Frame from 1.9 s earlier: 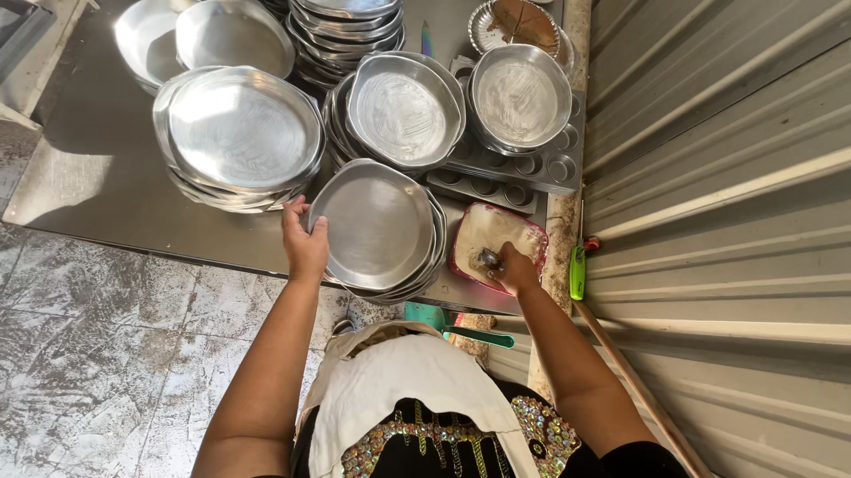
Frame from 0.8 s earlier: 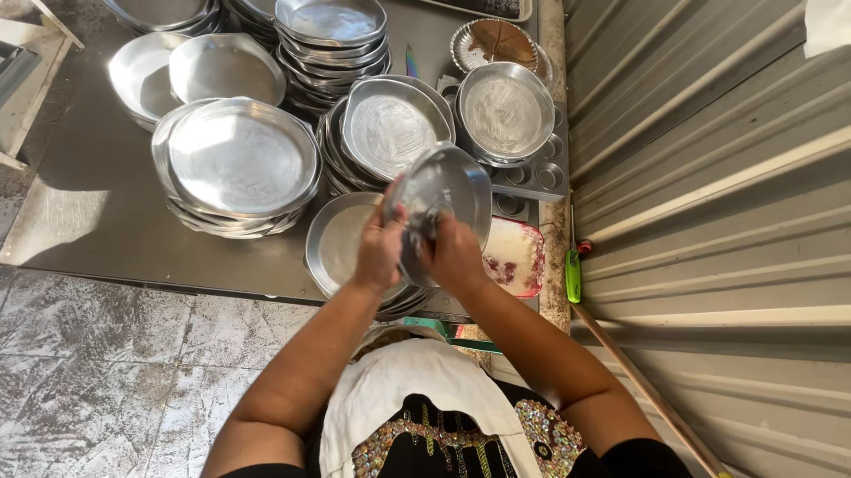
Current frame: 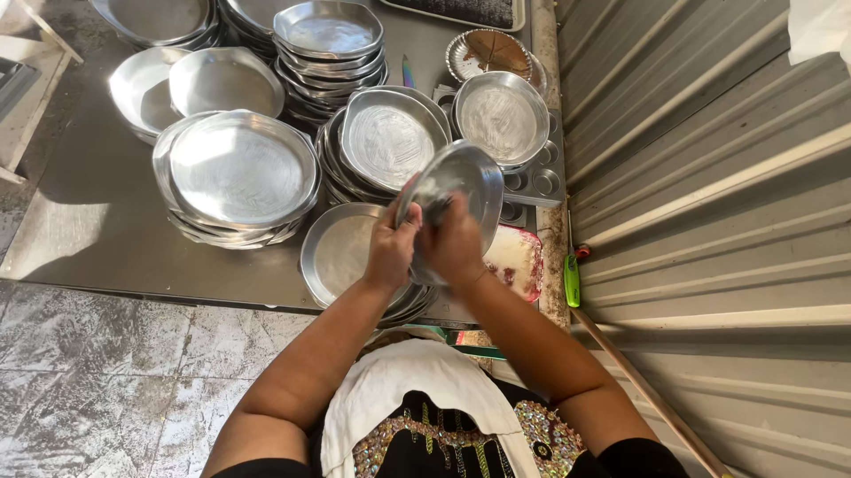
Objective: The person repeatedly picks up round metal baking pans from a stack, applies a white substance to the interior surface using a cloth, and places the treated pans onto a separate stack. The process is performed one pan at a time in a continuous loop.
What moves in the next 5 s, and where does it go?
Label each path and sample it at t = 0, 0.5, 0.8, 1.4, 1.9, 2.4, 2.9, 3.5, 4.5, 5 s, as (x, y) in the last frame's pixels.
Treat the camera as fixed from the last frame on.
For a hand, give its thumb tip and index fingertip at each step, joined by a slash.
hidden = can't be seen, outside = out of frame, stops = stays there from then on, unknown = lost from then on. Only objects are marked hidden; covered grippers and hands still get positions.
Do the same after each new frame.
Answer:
greasy grey cloth: (437, 208) (459, 180) (416, 255) (413, 243) (432, 238) (433, 194) (490, 260) (518, 283) (481, 233) (438, 197)
round metal baking pan: (451, 210) (437, 220) (410, 200) (439, 231) (447, 245) (396, 239) (54, 260) (143, 232) (137, 225) (137, 225)
round metal baking pan: (354, 255) (354, 255) (354, 255) (354, 255) (354, 255) (354, 255) (354, 255) (354, 255) (372, 252) (426, 242)
left hand: (416, 214)/(417, 185) (409, 212)/(406, 184) (380, 199)/(379, 174) (395, 213)/(405, 199) (411, 224)/(418, 209) (350, 224)/(360, 223) (39, 314)/(30, 322) (150, 274)/(160, 277) (331, 246)/(324, 238) (395, 246)/(386, 214)
right hand: (434, 211)/(459, 190) (443, 196)/(470, 176) (419, 260)/(441, 237) (410, 252)/(431, 231) (435, 240)/(459, 214) (425, 212)/(448, 189) (485, 254)/(488, 234) (512, 281)/(524, 268) (478, 243)/(489, 224) (430, 211)/(452, 188)

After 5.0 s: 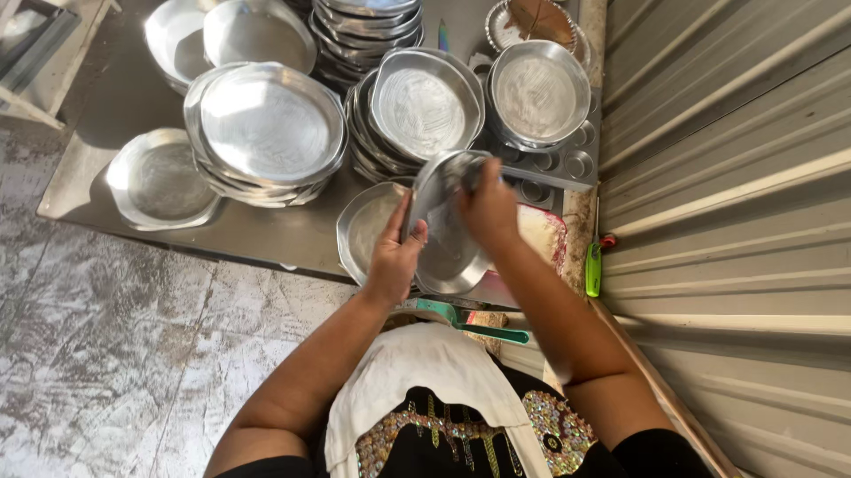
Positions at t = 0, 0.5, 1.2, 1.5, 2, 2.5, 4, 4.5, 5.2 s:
greasy grey cloth: (465, 174) (458, 192) (479, 178) (410, 228) (417, 210) (400, 229) (529, 274) (510, 254) (490, 211)
round metal baking pan: (451, 222) (454, 199) (430, 196) (441, 188) (450, 214) (423, 207) (161, 179) stops
left hand: (418, 223)/(411, 189) (414, 220)/(408, 183) (394, 215)/(385, 176) (395, 208)/(389, 172) (403, 208)/(404, 181) (380, 207)/(374, 173) (171, 252)/(167, 225) (322, 234)/(321, 248) (359, 228)/(350, 218)
right hand: (457, 188)/(481, 166) (446, 193)/(474, 175) (466, 187)/(495, 172) (404, 246)/(426, 226) (412, 220)/(437, 194) (412, 213)/(430, 186) (520, 268)/(527, 255) (513, 261)/(509, 243) (491, 223)/(496, 197)

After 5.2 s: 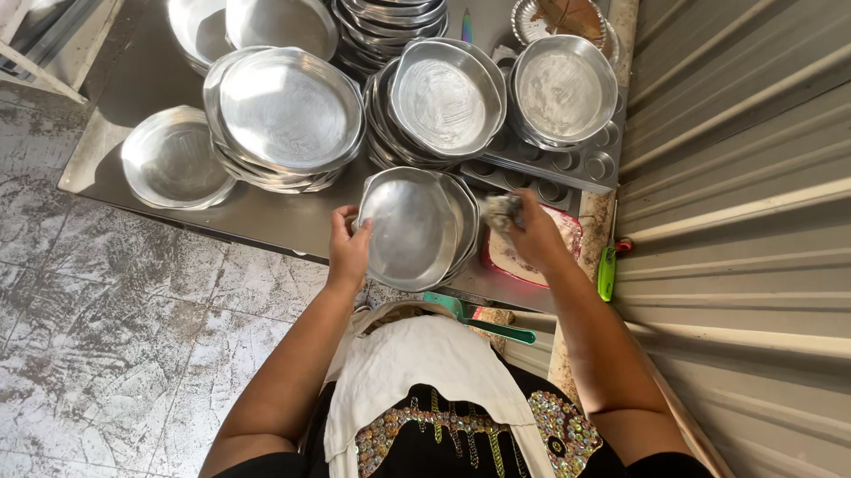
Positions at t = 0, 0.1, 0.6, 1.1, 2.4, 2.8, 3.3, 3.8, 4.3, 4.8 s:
greasy grey cloth: (504, 212) (472, 213) (441, 197) (460, 200) (438, 263) (432, 257) (423, 249) (516, 257) (558, 276) (523, 254)
round metal baking pan: (408, 228) (423, 225) (466, 222) (474, 210) (456, 193) (451, 203) (416, 197) (113, 173) (192, 164) (189, 161)
left hand: (372, 221)/(363, 210) (380, 215)/(377, 197) (431, 222)/(425, 188) (428, 211)/(424, 174) (412, 198)/(406, 164) (405, 199)/(402, 168) (364, 185)/(360, 159) (109, 216)/(90, 223) (195, 235)/(195, 213) (360, 229)/(348, 219)
right hand: (504, 224)/(511, 199) (477, 225)/(481, 198) (444, 211)/(465, 191) (457, 201)/(484, 178) (436, 232)/(446, 234) (466, 213)/(481, 203) (428, 258)/(440, 235) (508, 244)/(517, 233) (557, 264)/(565, 246) (531, 260)/(531, 241)

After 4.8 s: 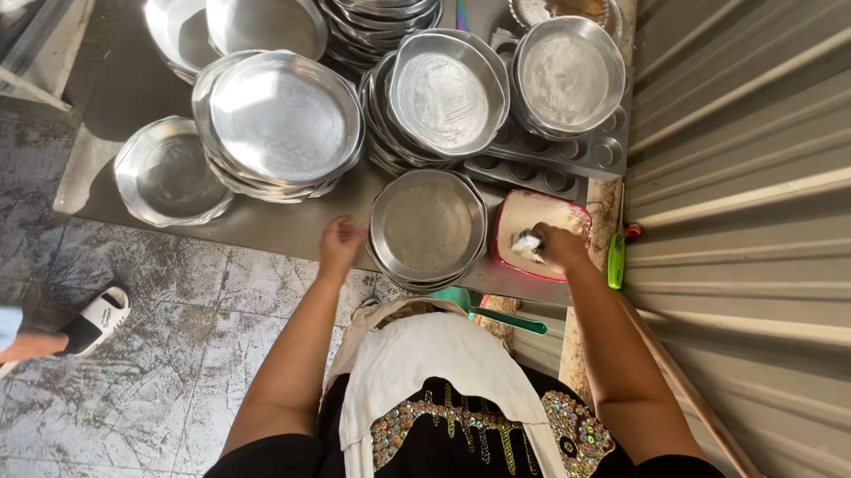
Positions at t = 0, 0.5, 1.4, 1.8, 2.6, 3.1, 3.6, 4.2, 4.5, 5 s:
greasy grey cloth: (528, 244) (525, 247) (452, 213) (461, 215) (462, 211) (434, 238) (472, 172) (470, 226) (518, 242) (534, 265)
round metal baking pan: (427, 226) (430, 226) (488, 207) (503, 225) (494, 225) (462, 202) (485, 232) (133, 169) (138, 210) (178, 159)
left hand: (361, 226)/(348, 216) (383, 224)/(373, 202) (432, 186)/(438, 155) (452, 199)/(460, 168) (446, 196)/(447, 164) (417, 186)/(417, 154) (434, 197)/(439, 168) (103, 231)/(105, 222) (148, 240)/(117, 247) (245, 206)/(245, 201)
right hand: (537, 251)/(535, 231) (527, 256)/(531, 238) (463, 222)/(479, 201) (456, 233)/(479, 212) (463, 204)/(490, 185) (437, 250)/(455, 218) (455, 189)/(480, 173) (467, 238)/(485, 209) (510, 248)/(526, 227) (528, 265)/(543, 252)

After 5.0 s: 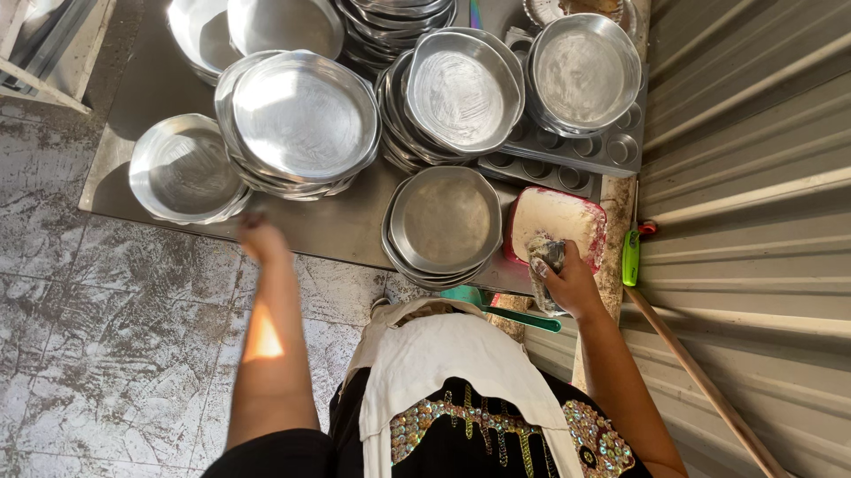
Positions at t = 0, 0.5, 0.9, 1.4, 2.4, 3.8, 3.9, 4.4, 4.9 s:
greasy grey cloth: (547, 264) (540, 265) (549, 282) (526, 223) (468, 251) (499, 187) (494, 161) (452, 231) (510, 239)
round metal baking pan: (445, 219) (445, 219) (452, 215) (470, 218) (500, 219) (464, 206) (473, 218) (436, 193) (126, 184)
left hand: (258, 211)/(258, 207) (412, 188)/(409, 169) (409, 178)/(410, 165) (425, 188)/(425, 158) (451, 207)/(453, 170) (430, 204)/(426, 170) (443, 206)/(442, 174) (393, 194)/(389, 165) (98, 248)/(92, 245)
right hand: (541, 264)/(555, 251) (533, 273)/(548, 254) (541, 286)/(555, 272) (524, 233)/(541, 208) (476, 257)/(483, 232) (488, 190)/(508, 183) (484, 171)/(508, 165) (446, 228)/(465, 203) (501, 239)/(506, 215)

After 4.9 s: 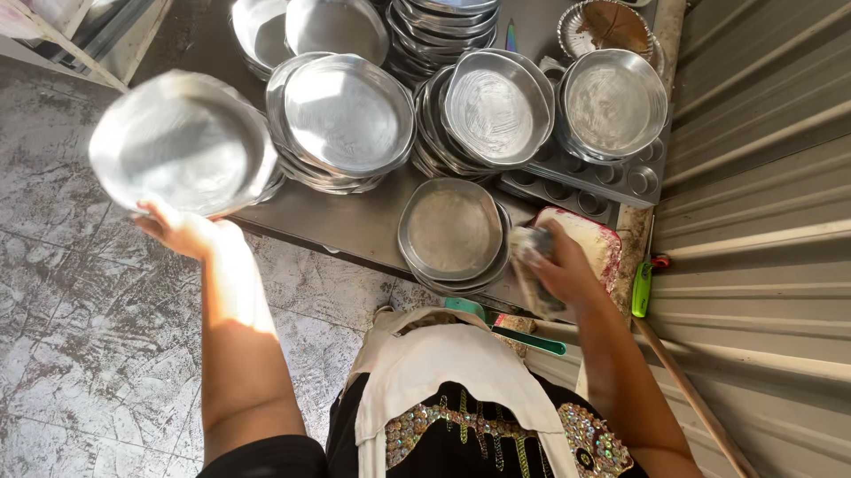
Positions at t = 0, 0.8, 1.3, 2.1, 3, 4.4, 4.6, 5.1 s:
greasy grey cloth: (531, 252) (594, 284) (547, 271) (489, 223) (530, 192) (458, 242) (480, 246) (561, 272)
round metal baking pan: (182, 146) (242, 141) stops
round metal baking pan: (451, 228) (451, 228) (459, 229) (506, 221) (531, 204) (505, 218) (444, 178) (192, 162)
left hand: (146, 202)/(139, 199) (305, 200)/(298, 192) (411, 227)/(401, 223) (455, 209)/(459, 187) (485, 214)/(494, 169) (461, 207)/(462, 178) (372, 181)/(373, 156) (181, 199)/(158, 206)
right hand: (522, 251)/(530, 229) (588, 275)/(604, 260) (556, 278)/(546, 260) (492, 229)/(503, 210) (519, 201)/(548, 185) (461, 247)/(480, 223) (478, 251)/(490, 228) (568, 253)/(563, 248)

